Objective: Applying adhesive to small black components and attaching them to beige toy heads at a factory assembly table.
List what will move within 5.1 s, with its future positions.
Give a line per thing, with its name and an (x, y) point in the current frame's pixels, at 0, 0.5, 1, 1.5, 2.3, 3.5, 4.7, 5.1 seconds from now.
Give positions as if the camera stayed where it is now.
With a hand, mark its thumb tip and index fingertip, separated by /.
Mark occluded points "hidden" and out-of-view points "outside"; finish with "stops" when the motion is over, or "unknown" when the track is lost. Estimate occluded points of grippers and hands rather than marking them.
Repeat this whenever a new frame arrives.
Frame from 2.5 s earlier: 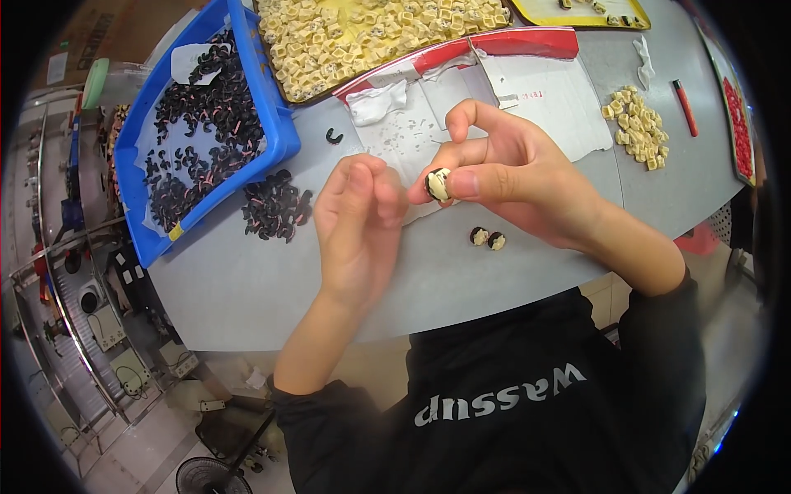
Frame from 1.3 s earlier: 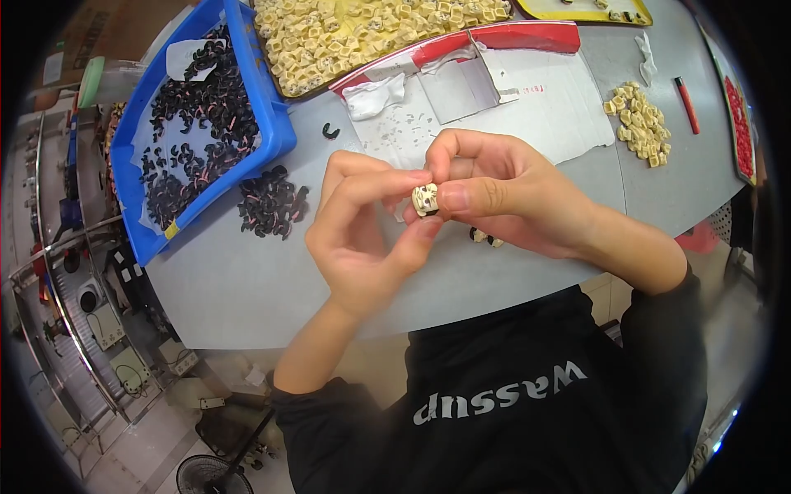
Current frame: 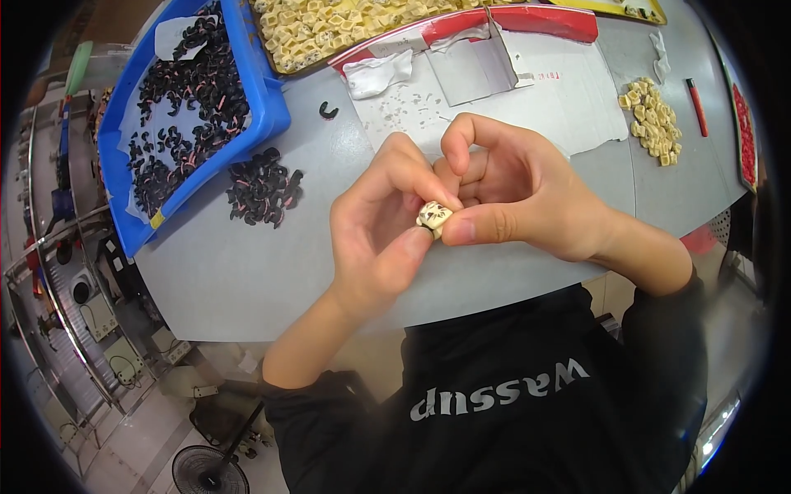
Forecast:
left hand: (427, 237)/(446, 197) (428, 240)/(447, 201) (430, 239)/(449, 202) (427, 248)/(450, 206) (427, 248)/(450, 207) (431, 246)/(450, 206) (426, 246)/(447, 206) (437, 253)/(451, 214)
right hand: (454, 239)/(456, 172) (452, 239)/(468, 169) (460, 234)/(467, 172) (462, 239)/(475, 172) (456, 248)/(480, 167) (457, 245)/(482, 164) (453, 244)/(477, 163) (461, 257)/(476, 166)

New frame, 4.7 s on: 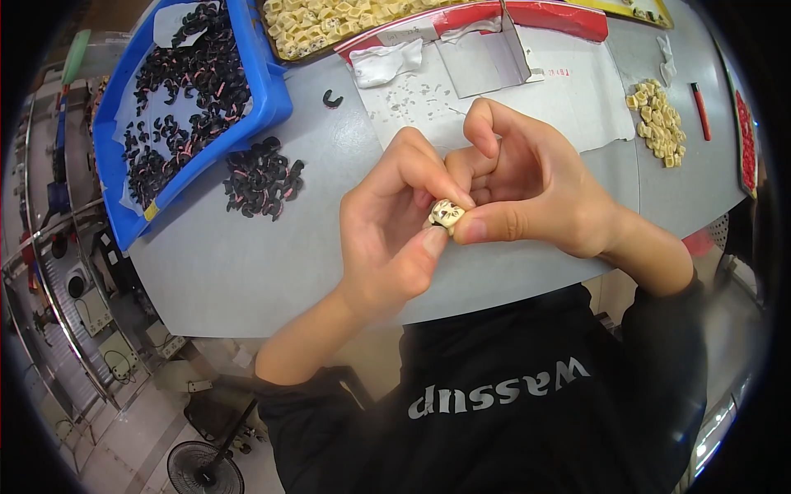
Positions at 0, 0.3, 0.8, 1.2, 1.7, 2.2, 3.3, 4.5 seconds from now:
beige toy head with black hair piece: (445, 216) (452, 226) (475, 289) (485, 303) (494, 345) (495, 354) (486, 194) (481, 197)
glue bottle with blue nozzle: hidden hidden hidden hidden (549, 147) (549, 147) (575, 165) (508, 109)
left hand: (436, 242)/(459, 201) (446, 249)/(463, 209) (470, 274)/(475, 272) (497, 294)/(472, 296) (493, 347)/(484, 350) (472, 337)/(479, 358) (462, 210)/(478, 196) (276, 185)/(278, 174)
right hand: (464, 241)/(490, 157) (472, 254)/(489, 160) (504, 307)/(491, 198) (509, 314)/(497, 207) (519, 348)/(492, 267) (519, 352)/(491, 287) (563, 125)/(571, 109) (525, 145)/(542, 95)

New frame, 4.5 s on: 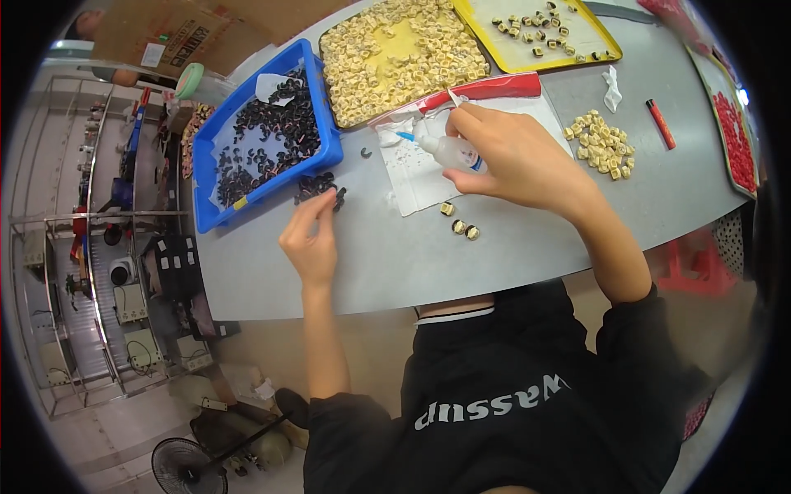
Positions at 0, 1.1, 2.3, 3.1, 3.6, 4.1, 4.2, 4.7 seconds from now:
glue bottle with blue nozzle: (454, 152) (442, 102) (472, 104) (459, 120) stops
black C-shaped hair piece: (340, 194) hidden (424, 188) (428, 201) stops
left hand: (328, 199)/(330, 192) (350, 170)/(351, 158) (437, 203)/(418, 176) (448, 223)/(409, 178) (448, 219)/(409, 185) (449, 221)/(410, 187) unknown
right hand: (465, 171)/(470, 139) (439, 119)/(437, 98) (476, 80)/(458, 96) (462, 88)/(442, 105) stops

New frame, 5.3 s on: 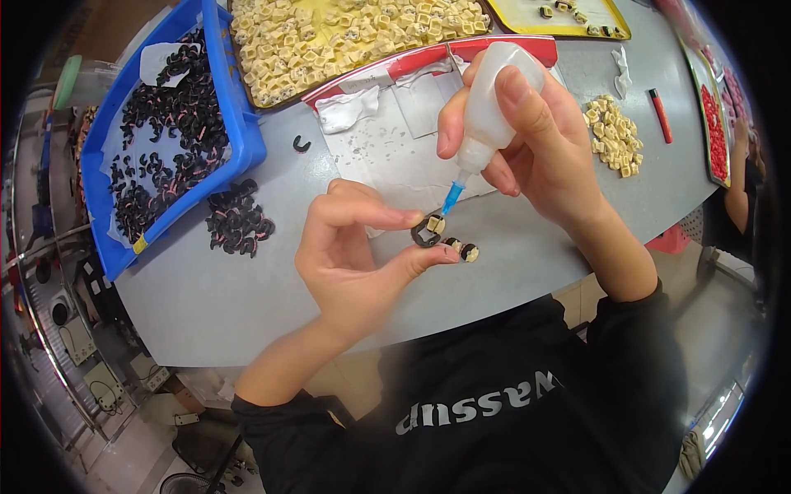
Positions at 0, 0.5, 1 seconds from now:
glue bottle with blue nozzle: (496, 103) (494, 103) (514, 75)
left hand: (453, 256)/(397, 217) (454, 259)/(395, 215) (444, 249)/(380, 208)
right hand: (524, 59)/(461, 74) (524, 61)/(459, 75) (552, 37)/(485, 48)

